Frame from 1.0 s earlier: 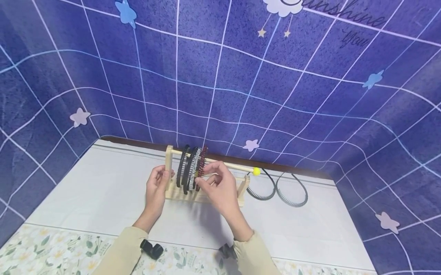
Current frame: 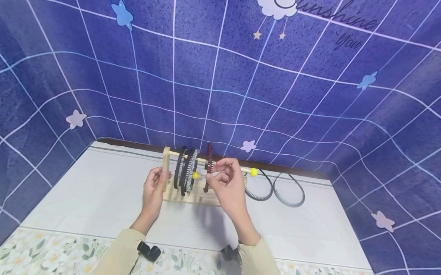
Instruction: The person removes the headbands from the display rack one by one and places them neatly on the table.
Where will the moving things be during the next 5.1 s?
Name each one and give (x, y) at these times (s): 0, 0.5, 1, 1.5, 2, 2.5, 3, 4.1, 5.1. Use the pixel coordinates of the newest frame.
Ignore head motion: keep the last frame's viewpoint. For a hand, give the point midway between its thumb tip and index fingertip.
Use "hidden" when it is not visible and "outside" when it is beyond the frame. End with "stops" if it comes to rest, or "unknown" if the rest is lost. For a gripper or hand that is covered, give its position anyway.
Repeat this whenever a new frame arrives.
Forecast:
dark red toothed headband: (209, 165) (222, 164) (228, 163) (238, 161) (249, 160) (258, 160) (268, 162) (274, 166) (288, 171)
right hand: (207, 170) (221, 163) (227, 162) (239, 161) (250, 160) (260, 159) (270, 159) (274, 165) (290, 176)

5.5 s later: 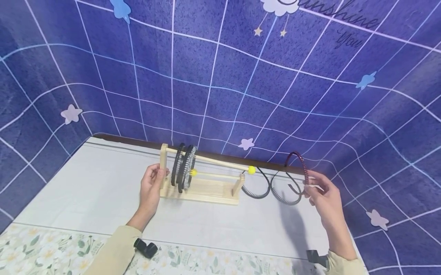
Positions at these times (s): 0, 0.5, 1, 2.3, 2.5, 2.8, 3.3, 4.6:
dark red toothed headband: (297, 173) (315, 175) (317, 179) (318, 192) stops
right hand: (300, 179) (315, 184) (316, 192) (319, 207) (319, 208) (321, 210) (322, 211) (321, 206)

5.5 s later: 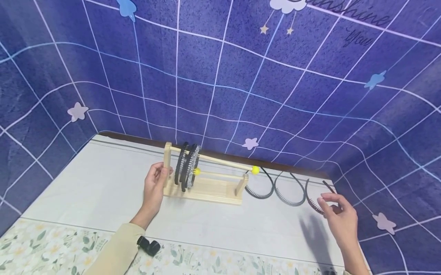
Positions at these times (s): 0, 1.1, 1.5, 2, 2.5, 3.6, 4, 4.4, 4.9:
right hand: (316, 198) (283, 187) (271, 186) (254, 186) (236, 183) (202, 176) (191, 170) (186, 168) (186, 170)

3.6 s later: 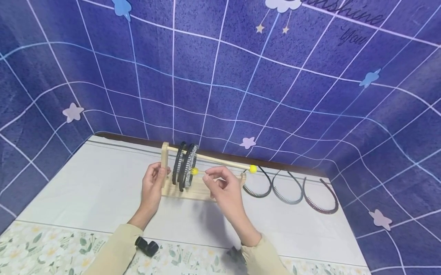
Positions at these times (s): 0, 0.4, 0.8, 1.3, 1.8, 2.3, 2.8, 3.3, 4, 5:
sparkly silver headband: (190, 166) (190, 166) (191, 166) (192, 166) (200, 163) (206, 160) (212, 157) (216, 152) (228, 153) (251, 155)
right hand: (200, 175) (188, 170) (183, 168) (184, 170) (192, 168) (199, 166) (205, 163) (211, 160) (223, 163) (246, 164)

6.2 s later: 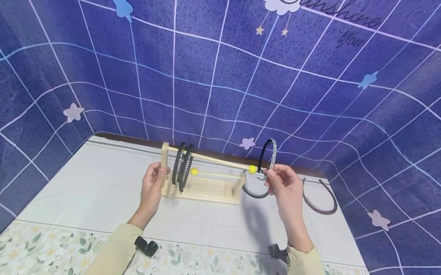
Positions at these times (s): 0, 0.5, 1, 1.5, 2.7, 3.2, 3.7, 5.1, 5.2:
sparkly silver headband: (269, 160) (271, 166) (274, 172) (275, 183) (272, 196) (262, 211) (258, 220) (256, 224) (256, 224)
right hand: (264, 171) (266, 178) (273, 182) (278, 191) (275, 215) (270, 228) (266, 236) stops

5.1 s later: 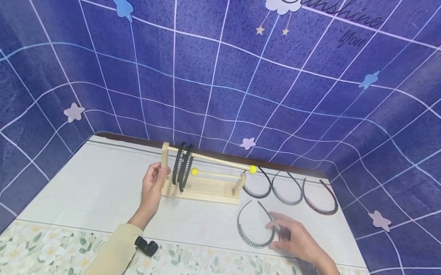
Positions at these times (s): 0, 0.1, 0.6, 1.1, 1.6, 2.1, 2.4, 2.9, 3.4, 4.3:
right hand: (263, 237) (263, 236) (269, 226) (266, 212) (262, 207) (245, 200) (234, 197) (217, 192) (197, 184) (177, 170)

